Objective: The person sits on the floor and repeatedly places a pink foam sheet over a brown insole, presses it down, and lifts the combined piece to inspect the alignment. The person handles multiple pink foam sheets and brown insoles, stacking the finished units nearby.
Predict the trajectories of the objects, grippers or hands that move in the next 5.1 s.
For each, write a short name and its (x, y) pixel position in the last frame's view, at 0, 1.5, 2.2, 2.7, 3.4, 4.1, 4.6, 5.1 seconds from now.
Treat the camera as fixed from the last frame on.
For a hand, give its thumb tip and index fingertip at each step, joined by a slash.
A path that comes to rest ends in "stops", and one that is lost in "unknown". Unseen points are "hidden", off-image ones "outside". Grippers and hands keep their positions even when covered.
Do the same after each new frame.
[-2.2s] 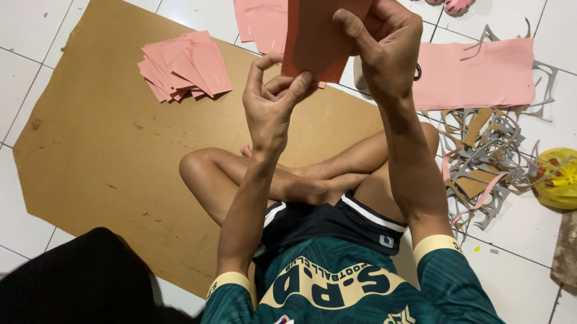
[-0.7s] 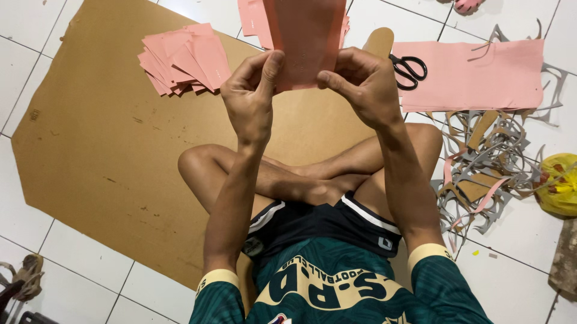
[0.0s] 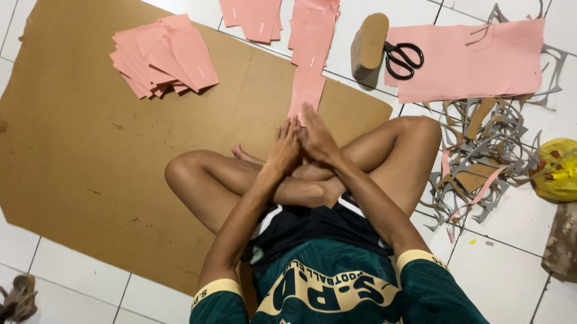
pink foam sheet with insole attached: (307, 97) (277, 101) (281, 106) (278, 107) (282, 103) (297, 107) (302, 95) (288, 106)
left hand: (300, 147)/(299, 121) (265, 126)/(259, 104) (269, 125)/(260, 103) (268, 126)/(259, 105) (272, 121)/(263, 98) (277, 118)/(266, 106) (284, 124)/(290, 118) (281, 126)/(268, 116)
right hand: (296, 129)/(306, 106) (253, 130)/(259, 101) (297, 112)/(320, 88) (280, 124)/(289, 92) (298, 119)/(309, 93) (306, 112)/(310, 108) (313, 109)/(314, 106) (316, 108)/(319, 103)

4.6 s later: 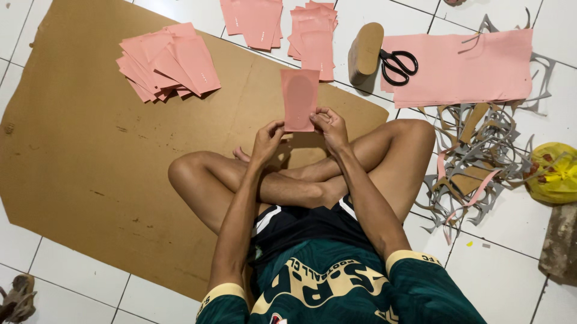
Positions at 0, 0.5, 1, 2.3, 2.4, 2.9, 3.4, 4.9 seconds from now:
pink foam sheet with insole attached: (300, 100) (287, 110) (285, 108) (279, 131) (279, 130) (285, 128) (259, 93) (316, 56)
left hand: (283, 127)/(289, 122) (280, 130)/(268, 120) (290, 165)/(282, 137) (267, 132)/(261, 109) (263, 128)/(259, 106) (277, 142)/(262, 119) (251, 97)/(234, 86) (304, 61)/(302, 50)
right hand: (311, 113)/(312, 110) (314, 112)/(317, 108) (271, 131)/(272, 105) (259, 134)/(262, 107) (251, 137)/(253, 107) (295, 136)/(301, 110) (300, 123)/(298, 118) (310, 81)/(320, 66)

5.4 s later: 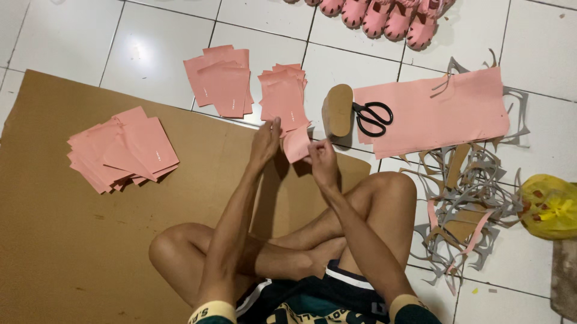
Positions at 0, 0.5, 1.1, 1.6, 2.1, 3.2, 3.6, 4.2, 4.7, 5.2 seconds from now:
pink foam sheet: (297, 144) (273, 173) (268, 175) (270, 180) (270, 180) (270, 180) (270, 180) (270, 180) (270, 180) (269, 169)
brown insole with gray back: hidden (339, 103) (338, 142) (311, 188) (323, 215) (311, 194) (316, 190) (314, 191) (323, 184) (326, 163)
left hand: (281, 121)/(277, 124) (267, 183)/(258, 161) (258, 184)/(244, 173) (284, 185)/(288, 184) (320, 220)/(319, 206) (252, 188)/(272, 180) (280, 197)/(276, 179) (289, 203)/(291, 196) (300, 205)/(300, 194) (263, 188)/(246, 180)
right hand: (307, 144)/(309, 146) (332, 119)/(350, 98) (333, 164)/(332, 158) (304, 187)/(311, 182) (362, 172)/(364, 163) (332, 202)/(331, 188) (340, 188)/(337, 176) (336, 188)/(336, 174) (359, 183)/(353, 166) (334, 165)/(331, 160)

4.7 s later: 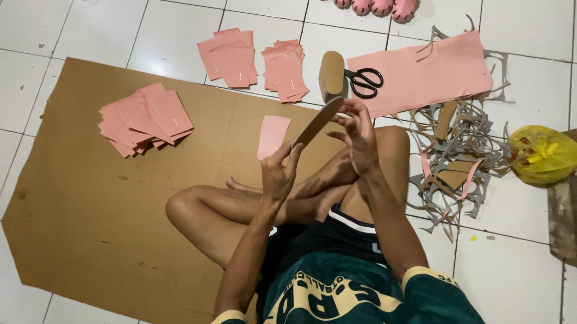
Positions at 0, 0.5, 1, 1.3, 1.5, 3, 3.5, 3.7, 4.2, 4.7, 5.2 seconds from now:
pink foam sheet: (272, 137) (273, 138) (285, 135) (284, 137) (285, 137) (285, 133) (280, 136) (279, 137) (283, 135) stops
brown insole with gray back: (317, 123) (323, 120) (291, 165) (288, 170) (288, 172) (307, 155) (307, 158) (307, 159) (309, 157) (320, 149) (308, 170)
left hand: (299, 145)/(299, 139) (269, 157)/(253, 149) (268, 146)/(266, 139) (266, 148)/(266, 138) (271, 150)/(264, 145) (285, 155)/(277, 146) (272, 135)/(277, 141) (271, 132)/(274, 147) (254, 130)/(275, 137) (267, 150)/(267, 151) (284, 156)/(285, 136)
right hand: (347, 114)/(343, 107) (330, 120)/(328, 118) (286, 163)/(281, 140) (283, 169)/(280, 141) (286, 172)/(283, 160) (295, 145)/(297, 140) (292, 150)/(294, 146) (291, 150)/(293, 145) (296, 142)/(298, 141) (332, 126)/(325, 126) (294, 156)/(292, 132)

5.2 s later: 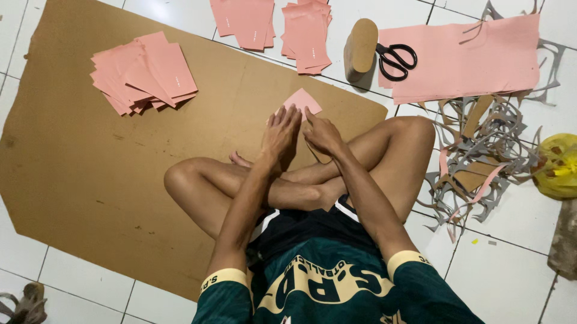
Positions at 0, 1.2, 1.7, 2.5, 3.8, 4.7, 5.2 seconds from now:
pink foam sheet: (298, 108) (293, 108) (299, 116) (292, 109) (292, 109) (288, 105) (287, 105)
brown insole with gray back: (318, 148) (323, 146) (321, 145) (305, 137) (324, 112) (294, 111) (294, 111)
left hand: (294, 131)/(298, 108) (283, 122)/(277, 119) (292, 127)/(291, 116) (308, 148)/(308, 143) (270, 114)/(268, 105) (274, 143)/(274, 122) (272, 145)/(274, 123)
right hand: (305, 131)/(306, 105) (304, 111)/(301, 110) (328, 103)/(323, 109) (309, 133)/(310, 120) (333, 109)/(337, 104) (300, 104)/(308, 93) (301, 105)/(308, 95)

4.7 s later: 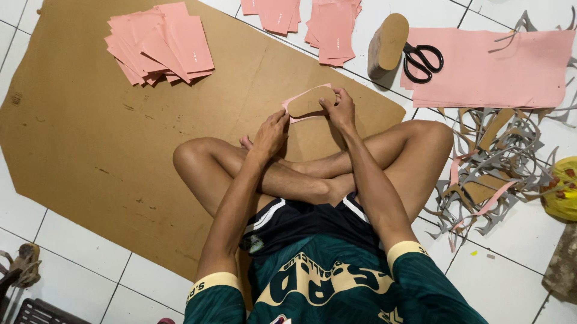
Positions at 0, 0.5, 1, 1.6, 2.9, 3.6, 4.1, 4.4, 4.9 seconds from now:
pink foam sheet: (306, 95) (305, 95) (305, 95) (307, 95) (315, 88) (337, 13) (294, 81) (330, 31) (342, 31)
brown insole with gray back: (310, 102) (310, 102) (309, 102) (310, 104) hidden hidden (297, 11) hidden hidden
left hand: (285, 132)/(288, 111) (282, 134)/(287, 112) (282, 135)/(286, 112) (285, 129)/(288, 114) (299, 116)/(300, 111) (309, 72)/(307, 64) (285, 63)/(287, 61) (305, 82)/(306, 77) (315, 88)/(314, 81)
right hand: (318, 96)/(327, 85) (318, 96)/(326, 87) (317, 97)/(326, 88) (320, 99)/(328, 90) (336, 76)/(345, 62) outside (321, 71)/(330, 65) outside outside

